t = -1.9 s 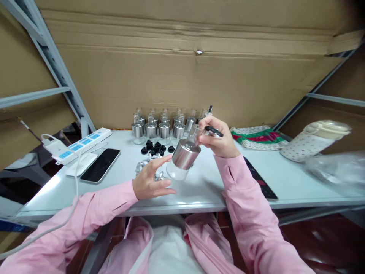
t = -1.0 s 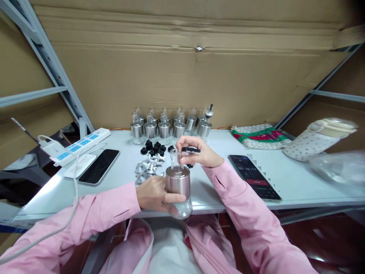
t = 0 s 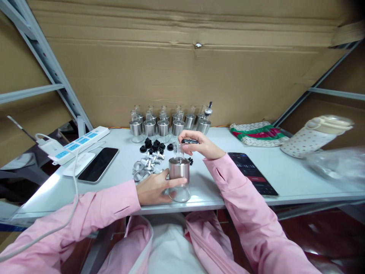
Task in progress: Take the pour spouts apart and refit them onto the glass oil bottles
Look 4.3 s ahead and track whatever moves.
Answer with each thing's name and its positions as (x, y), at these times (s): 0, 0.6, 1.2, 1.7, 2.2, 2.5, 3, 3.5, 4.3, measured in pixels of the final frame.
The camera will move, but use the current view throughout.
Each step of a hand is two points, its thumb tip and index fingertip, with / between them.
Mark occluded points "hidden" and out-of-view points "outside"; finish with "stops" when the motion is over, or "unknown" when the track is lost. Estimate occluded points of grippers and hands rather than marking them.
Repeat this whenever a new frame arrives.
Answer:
glass oil bottle with steel sleeve: (179, 174) (179, 172) (179, 173) (178, 175) (177, 176) (176, 177) (196, 131) (190, 128) (191, 129)
assembled silver and black pour spout: (190, 142) (191, 133) (182, 138) (178, 137) (179, 141) (177, 140) (214, 99) (197, 109) (196, 112)
left hand: (173, 194)/(184, 180) (170, 190)/(186, 181) (169, 190)/(187, 183) (172, 193)/(185, 183) (171, 191)/(184, 184) (170, 191)/(182, 182) (171, 189)/(183, 175) (173, 195)/(177, 197) (176, 201)/(189, 197)
right hand: (182, 148)/(182, 144) (199, 116)/(184, 132) (191, 121)/(179, 134) (183, 137)/(173, 137) (183, 141)/(176, 142) (179, 144)/(173, 141) (204, 107)/(206, 100) (191, 114)/(196, 108) (173, 173)/(165, 173)

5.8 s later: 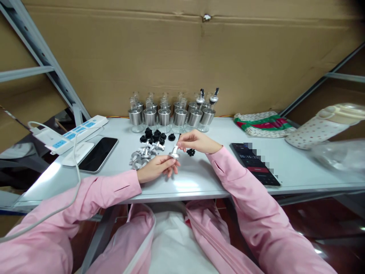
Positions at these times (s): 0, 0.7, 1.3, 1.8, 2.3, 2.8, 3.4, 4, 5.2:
silver spout body: (174, 153) (174, 153) (173, 153) (173, 152) (173, 152) (174, 152) (174, 154) (175, 156) (183, 133)
left hand: (178, 161)/(178, 168) (178, 159)/(176, 168) (177, 159)/(176, 168) (177, 159)/(176, 168) (177, 159)/(175, 168) (176, 158)/(173, 169) (177, 160)/(172, 170) (178, 162)/(174, 173) (151, 133)/(151, 129)
right hand: (176, 146)/(178, 149) (187, 149)/(185, 150) (180, 152)/(179, 152) (179, 156)/(178, 155) (181, 147)/(177, 143) (180, 147)/(179, 144) (181, 148)/(171, 148) (182, 151)/(175, 151) (189, 130)/(187, 129)

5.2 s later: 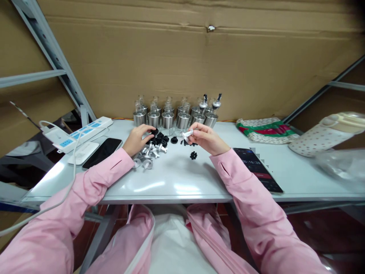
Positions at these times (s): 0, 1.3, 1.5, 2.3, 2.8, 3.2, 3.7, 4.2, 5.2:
silver spout body: (186, 135) (176, 157) (177, 156) (176, 159) (173, 154) (173, 140) (174, 145) (172, 149) (171, 153)
black round spout stopper: (155, 132) (170, 163) (170, 164) (171, 167) (172, 163) (173, 145) (174, 148) (172, 154) (171, 157)
left hand: (155, 135)/(155, 131) (176, 173)/(181, 154) (176, 175)/(180, 158) (177, 176)/(178, 164) (178, 171)/(178, 156) (171, 149)/(174, 139) (174, 152)/(176, 144) (171, 157)/(172, 152) (168, 162)/(164, 157)
right hand: (193, 133)/(191, 132) (180, 154)/(178, 152) (180, 155)/(177, 154) (178, 158)/(176, 158) (178, 154)/(174, 154) (178, 142)/(173, 139) (176, 151)/(174, 146) (174, 159)/(175, 151) (175, 162)/(176, 155)

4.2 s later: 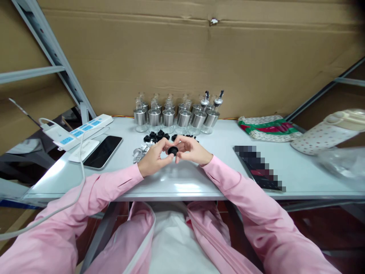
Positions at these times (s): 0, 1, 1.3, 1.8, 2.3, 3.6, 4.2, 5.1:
black round spout stopper: (173, 151) (172, 155) (174, 148) (171, 148) (171, 152) (176, 159) (176, 158) (175, 156)
black spout flip lid: hidden hidden hidden hidden hidden (196, 140) (182, 137) (178, 140)
left hand: (172, 155)/(173, 150) (169, 160)/(165, 155) (173, 154)/(169, 145) (171, 152)/(173, 142) (171, 155)/(176, 147) (177, 162)/(180, 153) (177, 161)/(180, 152) (176, 159)/(178, 150)
right hand: (175, 157)/(176, 149) (176, 160)/(177, 153) (175, 154)/(181, 142) (174, 152)/(179, 149) (185, 134)/(182, 138) (199, 141)/(199, 142) (185, 142)/(188, 141) (181, 149)/(182, 143)

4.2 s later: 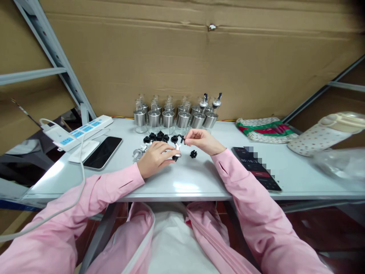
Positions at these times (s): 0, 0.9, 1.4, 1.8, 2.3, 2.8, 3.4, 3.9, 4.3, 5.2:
silver spout body: (177, 151) (176, 150) (179, 155) (179, 159) (183, 141) (207, 116) (189, 106) (211, 111) (206, 117) (185, 144)
black round spout stopper: (175, 158) (174, 156) (176, 163) (176, 166) (183, 148) hidden hidden hidden hidden hidden
black spout flip lid: (181, 138) (177, 141) (181, 146) (180, 150) (181, 132) (211, 114) (188, 103) (214, 107) (211, 113) (189, 132)
glass oil bottle with steel sleeve: (183, 119) (183, 119) (183, 119) (183, 119) (183, 119) (183, 119) (183, 119) (181, 149) (176, 165) (179, 169)
left hand: (176, 161)/(179, 153) (175, 159)/(177, 151) (177, 167)/(178, 156) (175, 168)/(178, 159) (173, 157)/(174, 143) (173, 163)/(179, 157) (182, 184)/(190, 170) (184, 176)/(179, 147) (182, 187)/(185, 174) (183, 191)/(191, 168)
right hand: (184, 143)/(187, 141) (180, 149)/(181, 144) (186, 149)/(178, 150) (184, 154)/(176, 154) (183, 135)/(180, 141) (200, 114)/(207, 124) (188, 110)/(186, 107) (187, 120)/(201, 121) (190, 125)/(196, 127) (188, 144)/(178, 145)

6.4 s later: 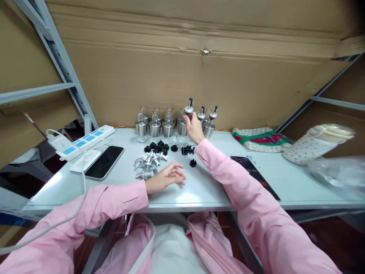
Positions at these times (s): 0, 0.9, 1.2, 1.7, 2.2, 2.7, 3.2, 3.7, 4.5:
black spout flip lid: (191, 101) (188, 108) stops
silver spout body: hidden hidden (163, 157) (165, 157) (192, 161) (199, 160) (199, 160) (202, 151) (175, 173)
left hand: (185, 178)/(184, 169) (185, 176)/(184, 170) (185, 177)/(184, 171) (185, 180)/(185, 173) (183, 169)/(184, 171) (184, 171)/(184, 170) (183, 173)/(184, 171) (183, 174)/(184, 170) (178, 174)/(179, 170)
right hand: (185, 115)/(186, 117) (194, 147)/(190, 150) (186, 150)/(182, 151) (166, 160)/(168, 158) (184, 153)/(185, 153) (214, 133)/(213, 135) (218, 153)/(215, 152) (200, 149)/(203, 153) (229, 150)/(226, 151)

